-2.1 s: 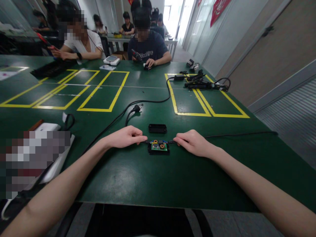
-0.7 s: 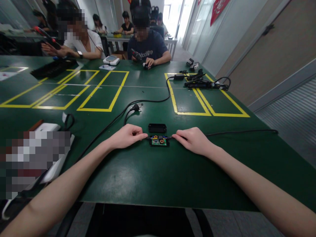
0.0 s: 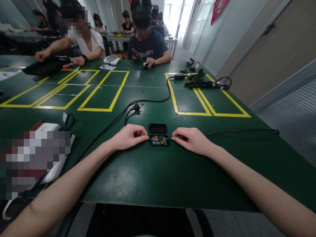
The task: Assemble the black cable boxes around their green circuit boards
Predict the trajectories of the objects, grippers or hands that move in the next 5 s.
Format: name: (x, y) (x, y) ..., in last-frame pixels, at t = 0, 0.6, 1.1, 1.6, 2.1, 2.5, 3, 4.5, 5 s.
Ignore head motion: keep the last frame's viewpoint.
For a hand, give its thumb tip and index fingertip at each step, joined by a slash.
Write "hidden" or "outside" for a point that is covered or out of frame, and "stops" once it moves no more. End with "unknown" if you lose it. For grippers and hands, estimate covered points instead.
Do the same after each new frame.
black cable box lid: (158, 128) (158, 128) (158, 128) (158, 128) (158, 129) (161, 131) (161, 132) (161, 140) (161, 137)
left hand: (149, 138)/(146, 140) (150, 141)/(151, 141) (151, 140)/(152, 141) (151, 142)/(150, 143) (155, 148)/(156, 133) (155, 148)/(159, 135) (154, 149)/(158, 122) (155, 148)/(151, 140) (155, 145)/(152, 138)
right hand: (172, 138)/(174, 141) (172, 137)/(170, 140) (172, 140)/(169, 142) (173, 141)/(169, 141) (171, 133)/(163, 128) (168, 135)/(166, 135) (169, 137)/(167, 132) (171, 133)/(165, 133) (168, 147)/(162, 139)

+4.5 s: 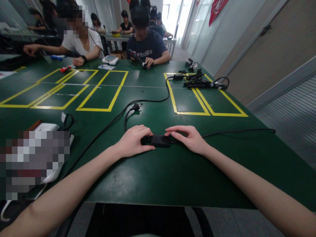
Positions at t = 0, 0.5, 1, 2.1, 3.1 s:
left hand: (154, 148)/(150, 139) (154, 145)/(151, 137) (153, 146)/(156, 137) (158, 148)/(156, 142) (161, 145)/(156, 138)
right hand: (170, 133)/(164, 133) (167, 146)/(162, 138) (168, 146)/(161, 139) (163, 149)/(161, 143) (167, 142)/(160, 133)

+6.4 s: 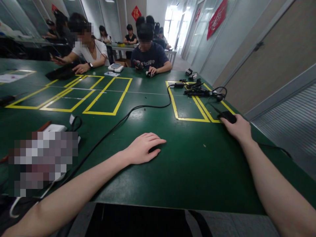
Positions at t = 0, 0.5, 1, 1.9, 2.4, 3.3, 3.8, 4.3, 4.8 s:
green circuit board with black cables: hidden (226, 121) (224, 120) (219, 119) (169, 147) (167, 148) (165, 145) (162, 141) (166, 147)
black cable box base: hidden (225, 124) (224, 123) (215, 120) (167, 155) (168, 157) stops
black cable box lid: hidden (231, 117) hidden hidden (166, 139) (163, 132) stops
left hand: (159, 150)/(166, 144) (159, 150)/(166, 144) (159, 150)/(165, 145) (159, 150)/(165, 147) (161, 149)/(166, 143) (160, 148)/(163, 139) (158, 145)/(157, 142) (156, 139)/(155, 138) (155, 147)/(158, 146)

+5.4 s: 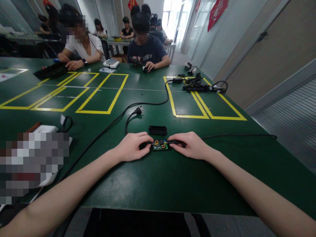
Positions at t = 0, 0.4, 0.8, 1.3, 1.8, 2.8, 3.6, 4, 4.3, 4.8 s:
black cable box lid: (158, 130) (158, 130) (158, 130) (158, 130) (158, 130) (159, 132) (160, 133) (161, 137) (158, 139) (158, 139)
left hand: (150, 145)/(153, 145) (150, 141)/(153, 141) (149, 140)/(153, 141) (149, 136)/(150, 137) (149, 139)/(150, 142) (154, 146)/(158, 135) (153, 146)/(158, 137) (153, 147)/(152, 144) (152, 147)/(149, 140) (153, 147)/(153, 141)
right hand: (170, 145)/(167, 143) (172, 141)/(168, 141) (171, 142)/(167, 141) (170, 140)/(167, 142) (173, 143)/(167, 142) (168, 134)/(165, 124) (168, 137)/(165, 130) (170, 139)/(168, 138) (172, 141)/(168, 142) (166, 147)/(161, 142)

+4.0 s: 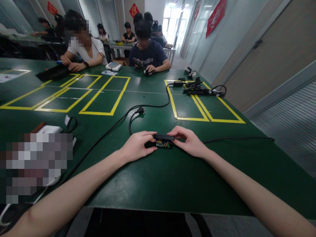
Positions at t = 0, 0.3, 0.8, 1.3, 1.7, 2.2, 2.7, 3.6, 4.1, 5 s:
black cable box base: (164, 147) (163, 146) (162, 146) (161, 146) (160, 148) (161, 149) (162, 151) (169, 149) (171, 150) (210, 107)
black cable box lid: (164, 138) (163, 140) (162, 141) (161, 142) (160, 144) (161, 145) (161, 147) (168, 145) (169, 146) (209, 105)
left hand: (155, 149)/(154, 145) (154, 148)/(151, 141) (155, 148)/(155, 143) (156, 148)/(158, 141) (159, 152)/(154, 148) (160, 154)/(158, 144) (159, 153)/(162, 143) (161, 148)/(162, 141) (163, 149)/(164, 143) (160, 151)/(162, 141)
right hand: (172, 140)/(169, 139) (174, 143)/(170, 143) (168, 149)/(163, 143) (163, 148)/(159, 142) (163, 149)/(161, 144) (162, 151)/(160, 143) (162, 153)/(160, 145) (167, 156)/(169, 146) (167, 157)/(170, 148) (209, 108)/(212, 112)

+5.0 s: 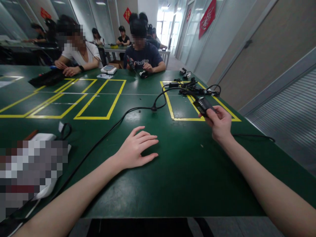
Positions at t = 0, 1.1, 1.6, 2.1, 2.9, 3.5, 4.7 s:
green circuit board with black cables: hidden hidden (218, 117) (220, 116) (222, 115) hidden (160, 158)
black cable box base: (204, 109) hidden (218, 120) (217, 118) (216, 117) hidden (158, 175)
black cable box lid: (204, 105) hidden hidden hidden hidden hidden (159, 146)
left hand: (158, 154)/(160, 143) (159, 160)/(159, 154) (158, 160)/(159, 154) (158, 160)/(159, 154) (158, 160)/(159, 154) (158, 160)/(160, 154) (158, 168)/(156, 154)

